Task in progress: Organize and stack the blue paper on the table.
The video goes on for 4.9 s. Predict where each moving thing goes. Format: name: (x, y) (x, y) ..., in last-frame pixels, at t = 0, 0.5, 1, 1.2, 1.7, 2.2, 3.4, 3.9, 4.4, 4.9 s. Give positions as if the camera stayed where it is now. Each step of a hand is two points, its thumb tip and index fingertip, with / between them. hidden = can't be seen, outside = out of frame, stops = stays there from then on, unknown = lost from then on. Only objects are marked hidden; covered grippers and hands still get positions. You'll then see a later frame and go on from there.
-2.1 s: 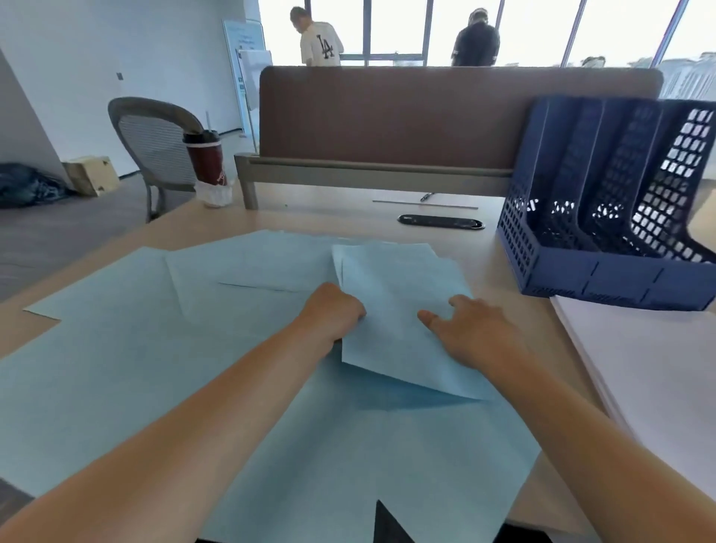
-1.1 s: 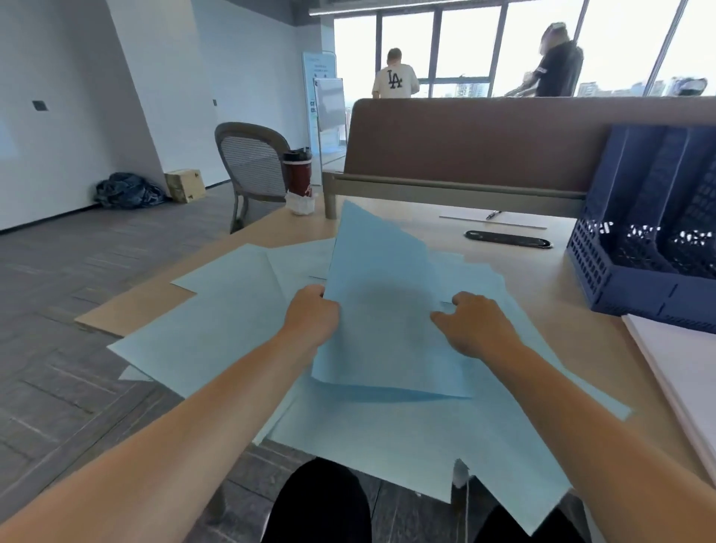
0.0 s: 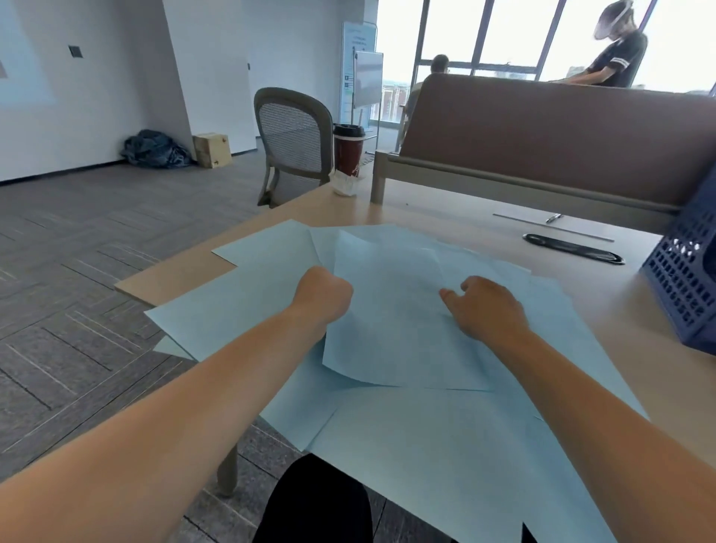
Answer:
stack of light blue paper sheets: (397, 317) (421, 316) (432, 317) (443, 316) (458, 318) (461, 310) (386, 293) (410, 305) (416, 289) (406, 323)
left hand: (339, 294)/(339, 291) (366, 300)/(364, 280) (385, 301)/(387, 289) (393, 299)/(407, 295) (418, 308)/(414, 292) (413, 286)/(413, 269) (336, 285)/(336, 276) (363, 290)/(367, 283) (360, 286)/(371, 274) (338, 312)/(346, 300)
right hand: (444, 288)/(467, 289) (455, 303)/(484, 302) (469, 308)/(498, 311) (484, 310)/(524, 318) (487, 296)/(522, 302) (496, 311)/(526, 311) (443, 291)/(469, 293) (443, 296)/(469, 295) (493, 320)/(495, 327) (485, 372)/(505, 344)

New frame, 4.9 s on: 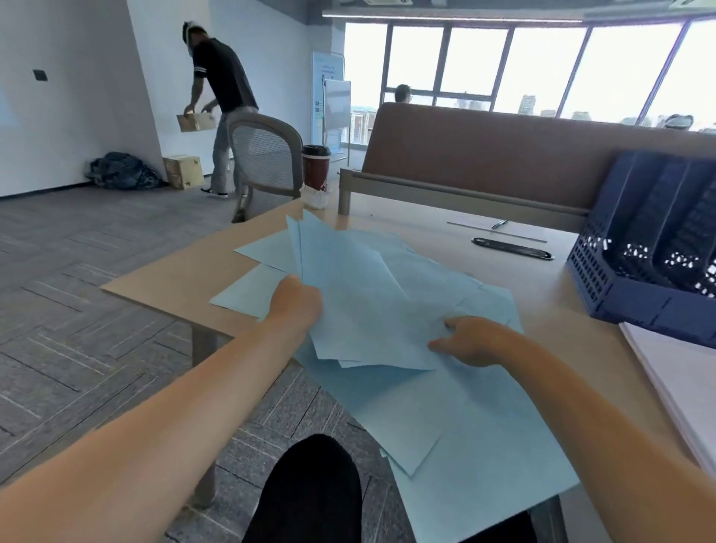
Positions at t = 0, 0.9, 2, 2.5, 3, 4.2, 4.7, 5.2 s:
stack of light blue paper sheets: (364, 305) (369, 320) (376, 318) (381, 318) (389, 328) (377, 330) (390, 307) (416, 301)
left hand: (305, 296)/(313, 288) (310, 310)/(311, 312) (327, 295)/(327, 290) (330, 286)/(329, 280) (323, 291)/(322, 293) (317, 298)/(317, 294) unknown
right hand: (429, 339)/(447, 320) (407, 315)/(448, 317) (409, 296)/(433, 292) (419, 308)/(430, 303) (433, 302)/(424, 287) (422, 298)/(438, 285) (435, 280)/(452, 283) (443, 287)/(460, 288)

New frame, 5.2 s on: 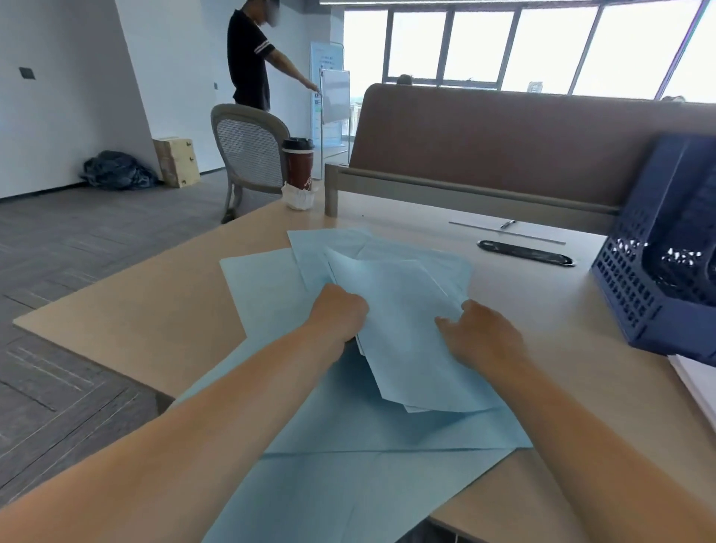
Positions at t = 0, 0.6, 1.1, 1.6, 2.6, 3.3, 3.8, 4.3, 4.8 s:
stack of light blue paper sheets: (408, 333) (395, 325) (353, 370) (366, 351) (346, 361) (392, 365) (384, 369) (419, 310) (449, 298)
left hand: (360, 312)/(357, 304) (337, 309)/(349, 299) (281, 352)/(288, 341) (305, 323)/(313, 316) (282, 327)/(293, 324) (329, 322)/(326, 318) (323, 325)/(324, 325) (363, 282)/(370, 269) (386, 285)/(390, 286)
right hand: (442, 314)/(464, 312) (451, 307)/(475, 309) (395, 346)/(436, 351) (402, 325)/(450, 312) (386, 317)/(430, 329) (432, 321)/(462, 329) (417, 332)/(442, 316) (460, 298)/(473, 306) (499, 289)/(496, 292)

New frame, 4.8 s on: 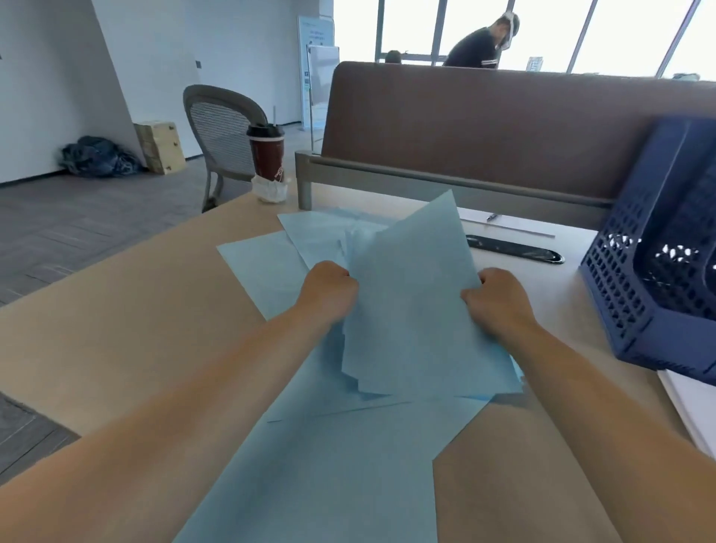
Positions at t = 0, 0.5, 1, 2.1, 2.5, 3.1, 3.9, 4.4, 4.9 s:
stack of light blue paper sheets: (416, 308) (413, 307) (408, 313) (413, 308) (369, 356) (339, 361) (382, 364) (390, 340) (367, 358)
left hand: (348, 294)/(350, 296) (355, 280)/(357, 280) (353, 271)/(350, 269) (357, 290)/(365, 281) (311, 326)/(309, 320) (271, 323)/(276, 318) (325, 319)/(327, 318) (324, 309)/(332, 304) (275, 346)/(285, 324)
right hand: (472, 296)/(469, 299) (469, 299)/(463, 294) (464, 304)/(460, 295) (478, 299)/(476, 301) (441, 339)/(444, 342) (383, 334)/(427, 343) (412, 330)/(457, 327) (463, 342)/(491, 344) (508, 431)/(514, 432)

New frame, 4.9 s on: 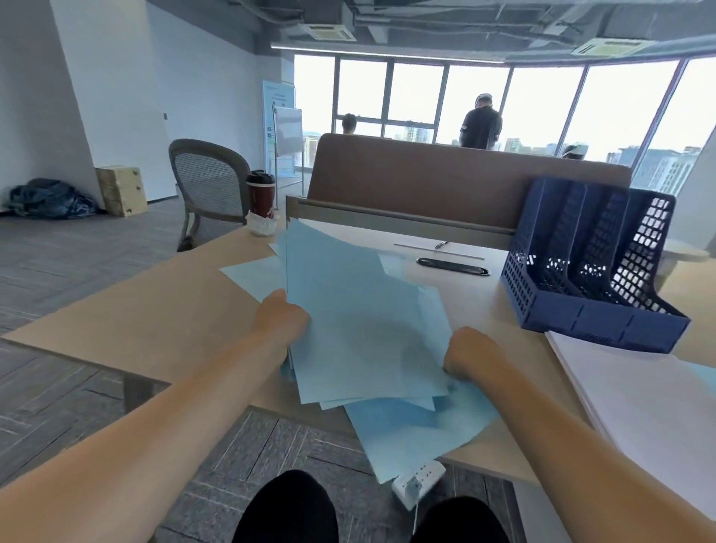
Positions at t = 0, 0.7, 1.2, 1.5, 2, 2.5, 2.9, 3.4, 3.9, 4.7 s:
stack of light blue paper sheets: (364, 322) (393, 343) (397, 345) (406, 350) (395, 343) (382, 352) (386, 348) (391, 340) (385, 318) (421, 217)
left hand: (302, 317)/(306, 304) (338, 318)/(340, 317) (344, 308)/(339, 307) (360, 326)/(358, 323) (342, 327)/(346, 320) (327, 318)/(324, 316) (334, 317)/(332, 321) (332, 298)/(324, 306) (332, 314)/(333, 298) (359, 210)/(343, 214)
right hand: (455, 364)/(458, 360) (439, 327)/(448, 338) (422, 320)/(441, 324) (435, 326)/(448, 332) (438, 333)/(441, 332) (427, 336)/(424, 331) (435, 326)/(433, 323) (440, 328)/(442, 325) (434, 320)/(441, 335) (460, 248)/(459, 239)

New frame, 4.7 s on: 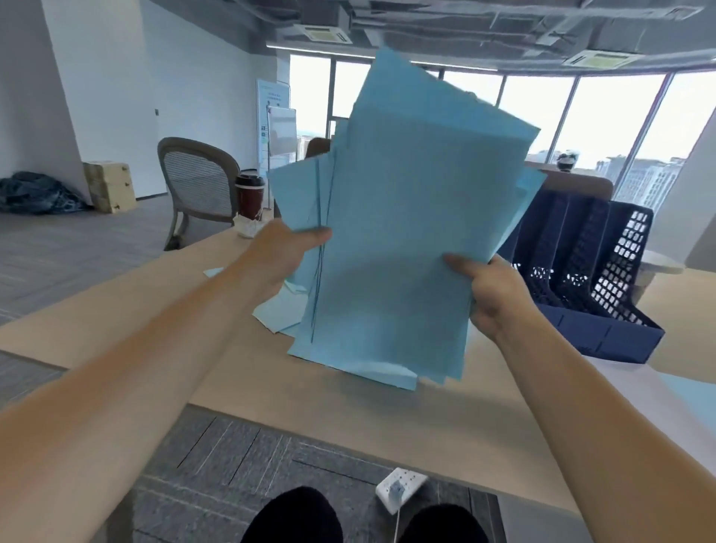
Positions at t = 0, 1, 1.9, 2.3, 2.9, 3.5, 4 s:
stack of light blue paper sheets: (403, 230) (391, 222) (387, 249) (387, 260) (387, 259) (368, 333) (374, 340)
left hand: (339, 222)/(325, 224) (352, 214)/(348, 212) (346, 228)/(340, 235) (353, 220)/(340, 217) (356, 268)/(349, 265) (325, 313)/(327, 316) (325, 321)/(327, 320)
right hand: (441, 260)/(441, 251) (429, 235)/(427, 232) (420, 261)/(420, 258) (428, 244)/(436, 236) (404, 286)/(407, 284) (403, 326)/(401, 327) (414, 336)/(415, 338)

